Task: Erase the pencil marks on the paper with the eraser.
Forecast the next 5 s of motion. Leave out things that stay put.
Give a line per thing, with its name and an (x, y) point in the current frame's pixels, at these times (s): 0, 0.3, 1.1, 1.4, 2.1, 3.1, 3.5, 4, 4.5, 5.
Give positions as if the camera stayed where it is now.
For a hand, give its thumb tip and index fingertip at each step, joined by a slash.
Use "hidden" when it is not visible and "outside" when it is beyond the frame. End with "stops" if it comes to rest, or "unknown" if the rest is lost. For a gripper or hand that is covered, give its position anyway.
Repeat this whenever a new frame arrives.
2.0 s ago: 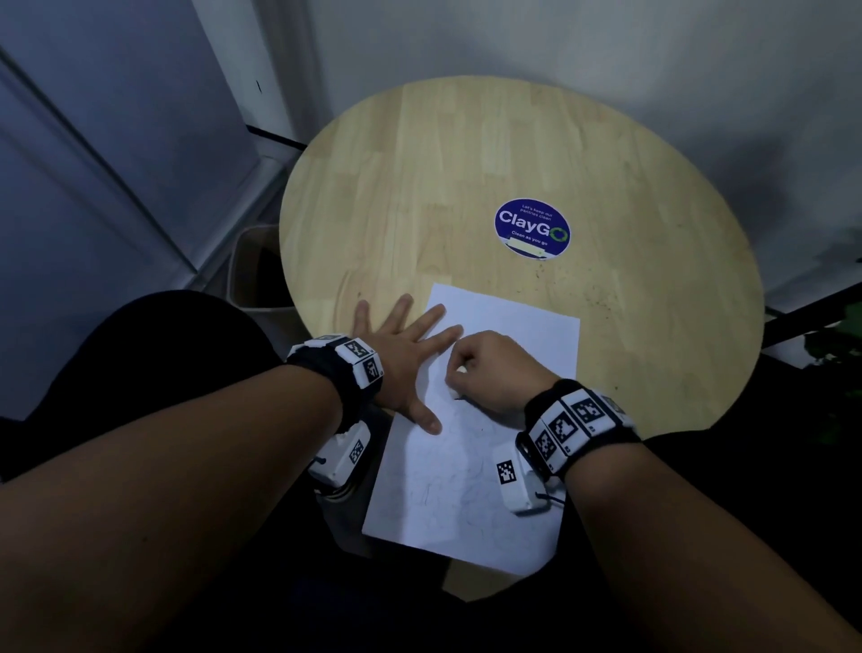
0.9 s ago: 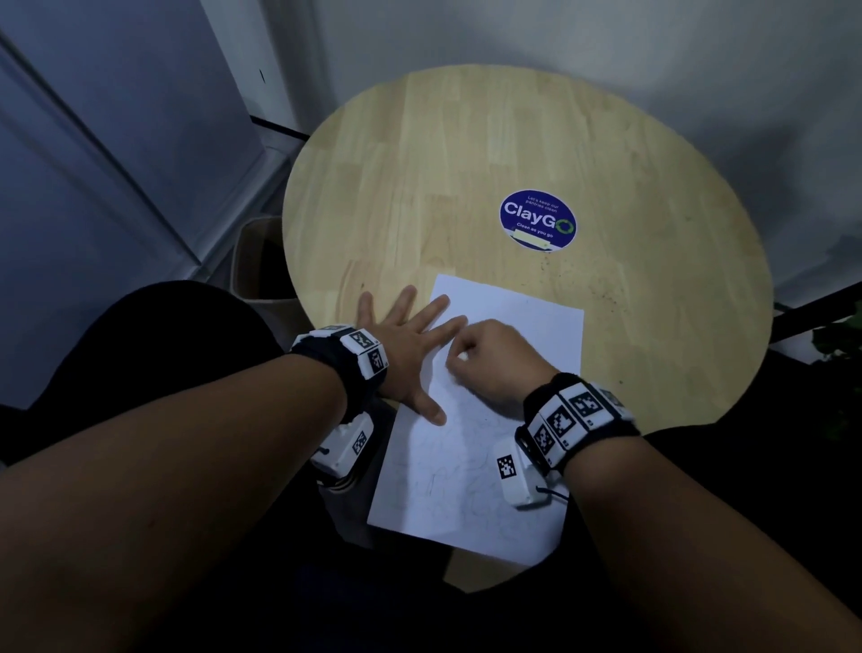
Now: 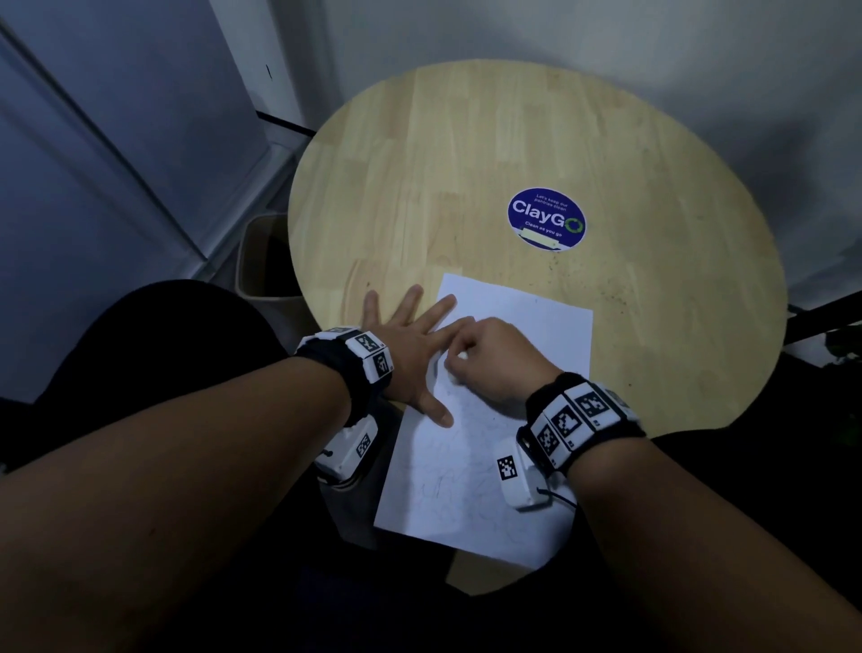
white sheet of paper: (486, 415) (486, 415) (491, 409) (506, 411) stops
small white eraser: (455, 377) (451, 377) (471, 351) (475, 353) (453, 396) (449, 366) (451, 370) (459, 359) (467, 363) (445, 355)
left hand: (451, 425)/(467, 318) (451, 426)/(467, 320) (456, 413)/(459, 311) (452, 422)/(460, 312) (450, 424)/(461, 315) (451, 421)/(461, 314) (451, 424)/(459, 316) (450, 422)/(461, 314) (451, 423)/(453, 304) (450, 417)/(447, 295)
right hand: (457, 357)/(449, 369) (452, 359)/(444, 370) (475, 333)/(473, 348) (479, 336)/(477, 348) (453, 375)/(451, 387) (451, 349)/(446, 358) (450, 352)/(447, 362) (458, 341)/(455, 353) (462, 350)/(461, 367) (445, 345)/(436, 356)

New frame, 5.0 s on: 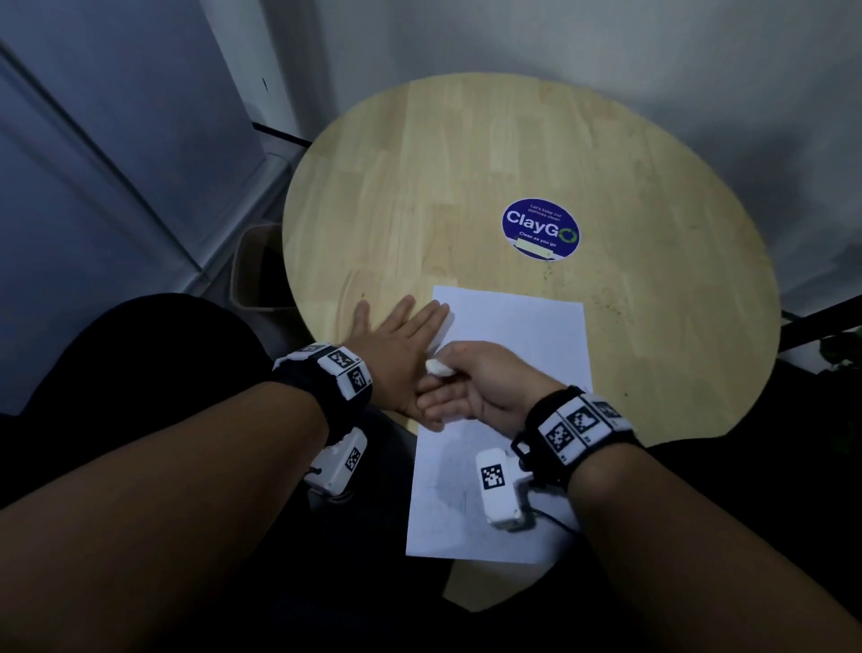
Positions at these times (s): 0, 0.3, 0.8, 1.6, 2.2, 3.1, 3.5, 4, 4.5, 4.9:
white sheet of paper: (501, 423) (501, 423) (501, 423) (501, 414) (498, 411) (489, 407) (489, 407) (471, 396) stops
small white eraser: (439, 368) (490, 332) (485, 369) (619, 320) (599, 314) (527, 277) (565, 294) (554, 363) (538, 385) (536, 365)
left hand: (445, 429)/(441, 307) (440, 431)/(441, 307) (441, 433)/(446, 308) (433, 422)/(442, 306) (432, 418)/(435, 301) (427, 418)/(412, 296) (420, 411)/(434, 312) (534, 409)/(536, 334) (524, 434)/(525, 337) (523, 434)/(527, 336)
right hand: (439, 357)/(430, 369) (488, 326)/(482, 328) (479, 372)/(464, 390) (618, 320)/(609, 314) (604, 319)/(592, 316) (525, 277)/(519, 276) (568, 292)/(556, 294) (563, 345)/(560, 361) (537, 376)/(536, 374) (535, 355)/(538, 356)

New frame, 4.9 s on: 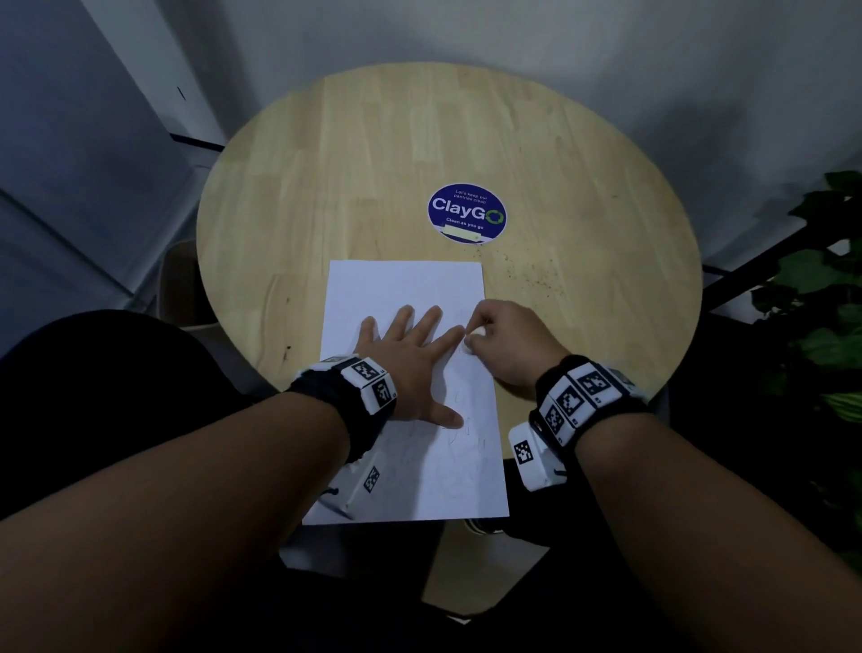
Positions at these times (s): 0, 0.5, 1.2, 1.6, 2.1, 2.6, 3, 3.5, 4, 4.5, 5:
small white eraser: (470, 349) (470, 363) (445, 351) (435, 363) (488, 300) (441, 353) (435, 367) (436, 354) (426, 377) (437, 385) (451, 369)
left hand: (463, 419)/(459, 321) (461, 421)/(458, 323) (397, 423)/(392, 313) (396, 424)/(389, 314) (414, 401)/(411, 311) (416, 416)/(407, 319) (432, 413)/(427, 321) stops
right hand: (468, 339)/(470, 339) (469, 351)/(470, 353) (453, 341)/(454, 344) (437, 348)/(436, 350) (492, 296)/(491, 303) (441, 344)/(445, 347) (434, 356)/(433, 358) (437, 342)/(432, 351) (432, 357)/(423, 369) (445, 366)/(436, 379) (457, 357)/(449, 366)

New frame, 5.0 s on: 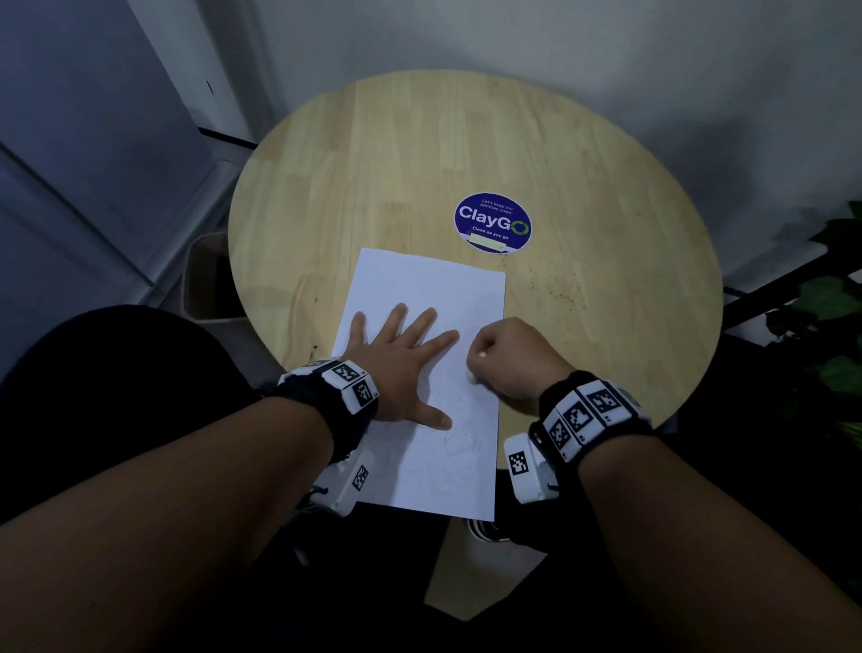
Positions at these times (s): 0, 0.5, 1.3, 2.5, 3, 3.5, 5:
small white eraser: (474, 376) (458, 364) (447, 372) (439, 366) (446, 376) (430, 398) (420, 390)
left hand: (452, 423)/(452, 328) (452, 422)/(452, 327) (454, 422)/(442, 319) (455, 422)/(440, 317) (425, 417)/(430, 322) (425, 429)/(427, 325) (425, 430)/(430, 326)
right hand: (480, 365)/(472, 373) (461, 348)/(455, 358) (451, 357)/(446, 373) (441, 350)/(437, 362) (448, 357)/(449, 371) (432, 385)/(426, 393) (425, 370)/(415, 382)

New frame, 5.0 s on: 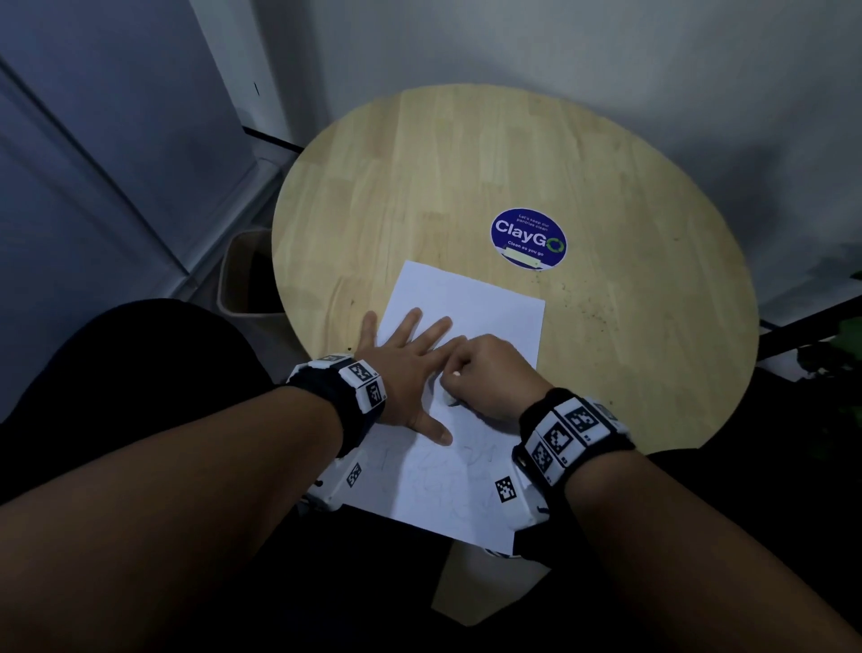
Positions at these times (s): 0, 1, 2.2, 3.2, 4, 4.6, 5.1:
small white eraser: (450, 399) (469, 393) (461, 388) (464, 387) (457, 376) (450, 379) (443, 399)
right hand: (456, 379)/(446, 391) (476, 377)/(474, 389) (465, 372)/(460, 381) (467, 369)/(463, 379) (460, 362)/(452, 368) (456, 364)/(447, 375) (449, 383)/(443, 393)

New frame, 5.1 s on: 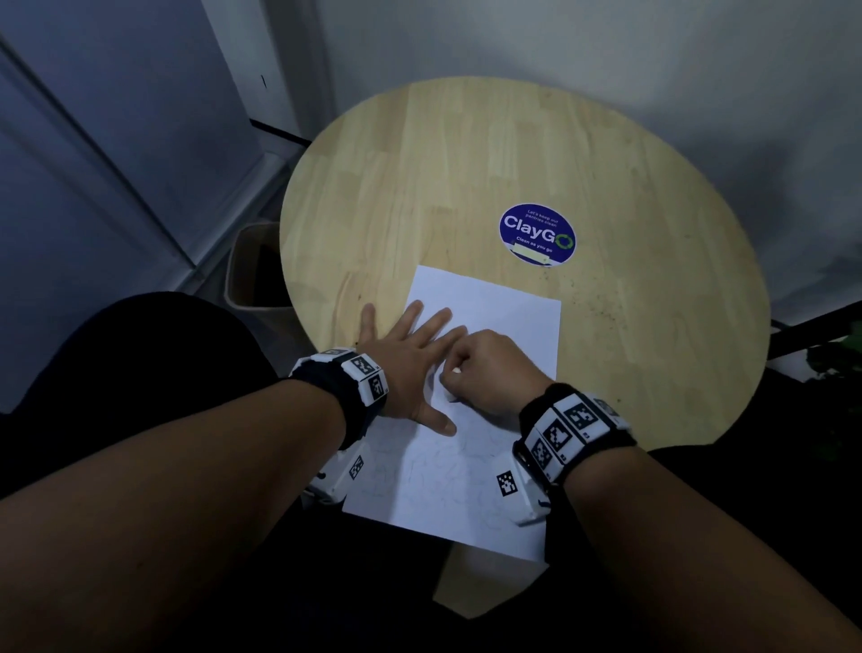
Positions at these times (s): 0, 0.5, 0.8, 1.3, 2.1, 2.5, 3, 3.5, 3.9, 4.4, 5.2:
white sheet of paper: (467, 411) (467, 411) (467, 411) (487, 412) stops
small white eraser: (450, 394) (446, 388) (444, 388) (474, 383) (466, 376) (457, 388) (465, 383) (461, 410) (456, 385) (447, 401) (448, 384)
right hand: (457, 379)/(450, 389) (452, 370)/(446, 380) (450, 371)/(444, 381) (472, 362)/(476, 380) (469, 358)/(466, 369) (461, 375)/(458, 385) (471, 366)/(465, 373) (462, 395)/(462, 400) (460, 369)/(457, 377) (453, 380)/(445, 387) (450, 368)/(454, 384)

